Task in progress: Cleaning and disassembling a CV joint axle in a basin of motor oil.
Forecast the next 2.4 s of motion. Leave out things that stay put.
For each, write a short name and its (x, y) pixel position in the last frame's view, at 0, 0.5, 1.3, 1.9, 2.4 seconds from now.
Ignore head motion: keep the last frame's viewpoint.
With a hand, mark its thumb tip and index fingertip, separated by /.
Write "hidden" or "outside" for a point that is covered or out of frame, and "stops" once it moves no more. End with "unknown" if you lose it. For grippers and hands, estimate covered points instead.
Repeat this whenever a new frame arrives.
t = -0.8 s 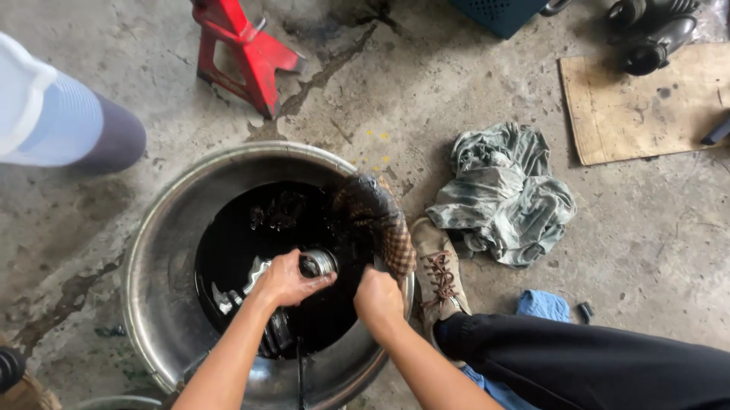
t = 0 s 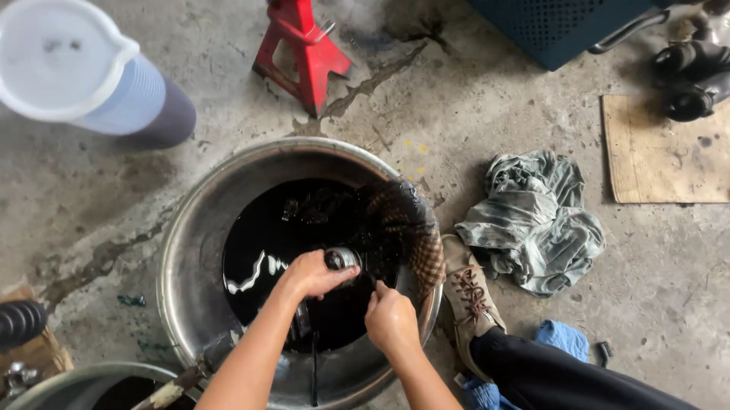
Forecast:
metal CV joint with splined shaft: (340, 261) (336, 250) (308, 244) (326, 298) outside
bent metal wrench: (374, 282) (371, 273) (369, 244) (438, 223) (350, 242)
left hand: (362, 273)/(337, 285) (358, 264)/(322, 254) (323, 263)/(294, 243) (340, 358)/(301, 299) outside/(337, 366)
right hand: (376, 291)/(377, 282) (373, 290)/(380, 278) (377, 280)/(383, 255) (415, 253)/(399, 242) (331, 336)/(323, 294)

